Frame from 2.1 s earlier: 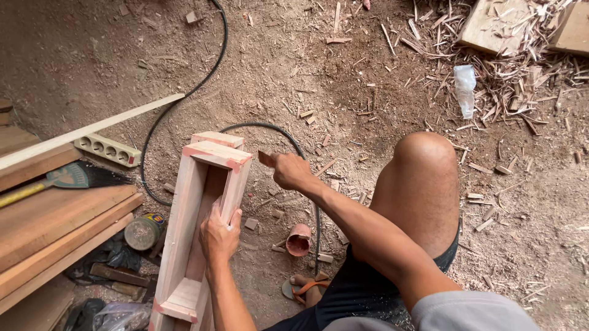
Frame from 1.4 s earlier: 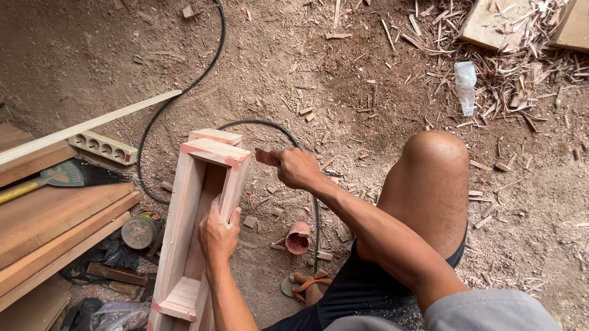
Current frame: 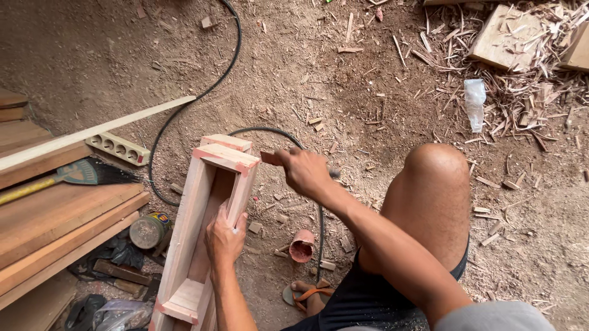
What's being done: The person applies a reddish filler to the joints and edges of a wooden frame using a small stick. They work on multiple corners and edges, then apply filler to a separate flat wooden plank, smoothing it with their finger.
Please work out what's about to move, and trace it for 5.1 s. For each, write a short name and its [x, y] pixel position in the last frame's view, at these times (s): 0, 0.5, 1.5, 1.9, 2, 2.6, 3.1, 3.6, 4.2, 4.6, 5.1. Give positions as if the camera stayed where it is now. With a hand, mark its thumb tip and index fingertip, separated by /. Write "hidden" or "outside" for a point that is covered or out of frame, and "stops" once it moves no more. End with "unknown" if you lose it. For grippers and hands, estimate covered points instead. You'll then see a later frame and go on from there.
long wooden box frame: [192, 273] [193, 273] [193, 274] [194, 276] [193, 274] [191, 283] [196, 289] [207, 275] [166, 284] [174, 302] [172, 301]
putty knife: [293, 164] [285, 176] [298, 204] [297, 142] [289, 136] [285, 119] [326, 100] [337, 95] [334, 82] [340, 88] [321, 99]
left hand: [245, 214]/[228, 199] [245, 214]/[229, 200] [246, 213]/[229, 198] [246, 213]/[229, 198] [245, 213]/[230, 198] [247, 216]/[232, 203] [164, 302]/[159, 292] [188, 303]/[182, 290] [178, 296]/[141, 289] [202, 305]/[152, 286] [190, 226]/[181, 242]
right hand: [288, 158]/[279, 158] [272, 167]/[280, 181] [269, 203]/[263, 182] [287, 149]/[281, 146] [276, 146]/[273, 144] [286, 126]/[261, 130] [326, 102]/[305, 97] [325, 96]/[323, 95] [322, 85]/[322, 84] [330, 86]/[333, 94] [311, 100]/[314, 99]

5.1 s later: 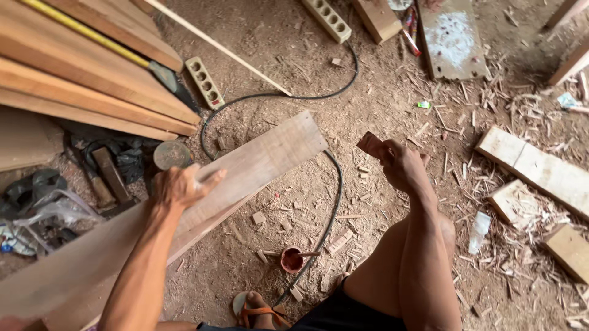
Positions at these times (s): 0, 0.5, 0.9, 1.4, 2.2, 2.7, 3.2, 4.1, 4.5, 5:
long wooden box frame: [161, 222] [176, 216] [168, 213] [168, 213] [168, 213] [168, 213] [168, 213] [168, 213] [165, 221] [162, 219]
putty knife: [388, 154] [379, 175] [336, 244] [327, 211] [317, 258] [315, 263] [343, 212] [325, 170] [346, 130] [349, 149]
small pink cup of reddish filler with a stick: [292, 259] [292, 259] [292, 259] [292, 246] [288, 240] [287, 239] [294, 237] [302, 243] stops
left hand: [221, 174]/[196, 184] [207, 184]/[185, 191] [281, 286]/[280, 257] [307, 255]/[296, 232] [299, 238]/[284, 222] [294, 237]/[279, 222] [309, 246]/[289, 222] [249, 152]/[243, 147] [253, 152]/[253, 165] [255, 151]/[254, 162]
right hand: [384, 149]/[381, 152] [371, 175]/[362, 172] [330, 243]/[325, 241] [324, 222]/[314, 202] [311, 259]/[318, 265] [298, 253]/[300, 272] [342, 212]/[336, 224] [320, 171]/[310, 157] [335, 144]/[320, 144] [339, 150]/[326, 141]

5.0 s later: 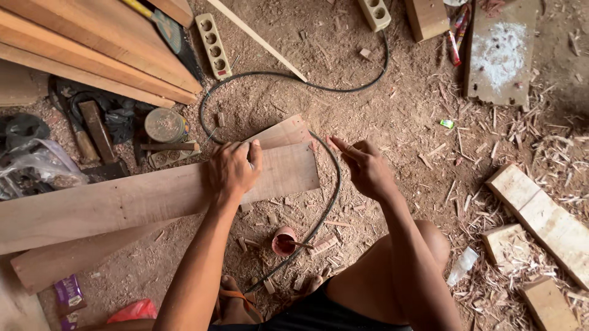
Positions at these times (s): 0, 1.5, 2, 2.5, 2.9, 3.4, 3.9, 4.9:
putty knife: [354, 158] [332, 163] [336, 161] [331, 161] [333, 164] [331, 169] [330, 174] [325, 185]
right hand: [343, 157]/[333, 144] [322, 168]/[318, 145] [333, 163]/[321, 148] [320, 160]/[316, 146] [326, 169]/[320, 152] [324, 176]/[319, 159] [324, 182]/[319, 166] [322, 192]/[320, 173]

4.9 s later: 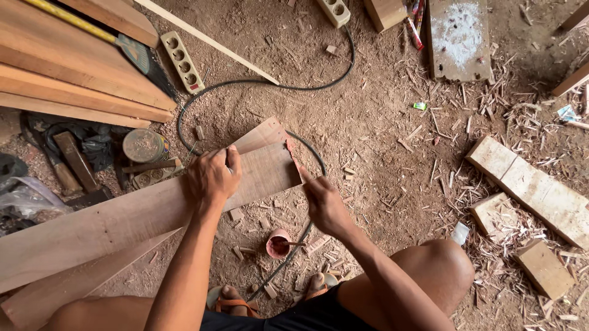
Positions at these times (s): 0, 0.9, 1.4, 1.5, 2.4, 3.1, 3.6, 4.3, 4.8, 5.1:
putty knife: [310, 182] [317, 197] [329, 151] [330, 152] [324, 189] [334, 190] [319, 197] [337, 203] [320, 201] [328, 195]
right hand: [308, 189]/[304, 171] [307, 191]/[303, 182] [321, 150]/[295, 143] [324, 152]/[298, 144] [317, 190]/[314, 176] [318, 179]/[304, 173] [312, 191]/[307, 182] [318, 196]/[311, 186] [308, 196]/[301, 188] [311, 191]/[304, 179]

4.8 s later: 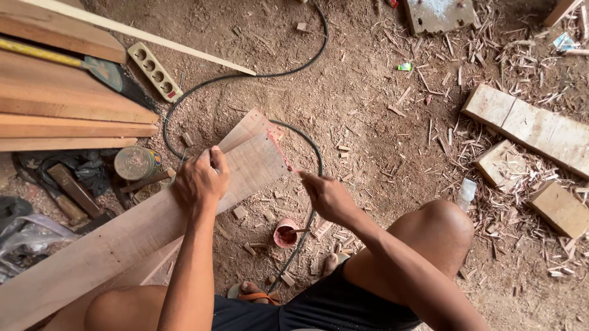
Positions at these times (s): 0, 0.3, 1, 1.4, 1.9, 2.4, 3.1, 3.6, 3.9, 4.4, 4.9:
putty knife: [318, 185] [323, 177] [309, 150] [302, 147] [308, 141] [314, 139] [329, 147] [344, 146] [321, 126] [337, 150] [298, 185]
left hand: [214, 147]/[216, 163] [214, 148]/[213, 163] [214, 148]/[216, 167] [216, 149]/[218, 167] [220, 148]/[223, 158] [222, 147]/[226, 163] [214, 151]/[215, 166] [213, 150]/[214, 169] [219, 147]/[222, 163] [229, 142]/[236, 154] [220, 149]/[222, 149]
right hand: [304, 182]/[297, 175] [305, 176]/[297, 166] [298, 148]/[292, 140] [290, 145]/[283, 140] [291, 135]/[273, 130] [308, 134]/[301, 131] [313, 148]/[296, 153] [325, 155]/[310, 152] [309, 136]/[295, 122] [324, 162]/[309, 156] [292, 190]/[285, 169]

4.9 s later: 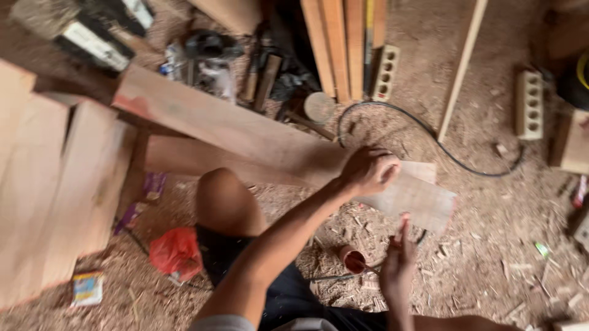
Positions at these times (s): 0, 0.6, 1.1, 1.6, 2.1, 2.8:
long wooden box frame: [271, 145] [255, 141] [250, 136] [251, 135] [252, 138] [263, 138]
putty knife: [403, 241] [353, 220] [333, 241] [319, 246] [407, 216] [377, 254]
left hand: [399, 166]/[398, 166] [338, 157]/[341, 152] [339, 152]/[346, 149] [338, 152]/[345, 146] [335, 154]/[343, 148] [321, 148]/[329, 144]
right hand: [395, 239]/[405, 221] [346, 207]/[367, 196] [328, 232]/[331, 222] [312, 233]/[309, 227] [384, 205]/[398, 213] [371, 253]/[375, 250]

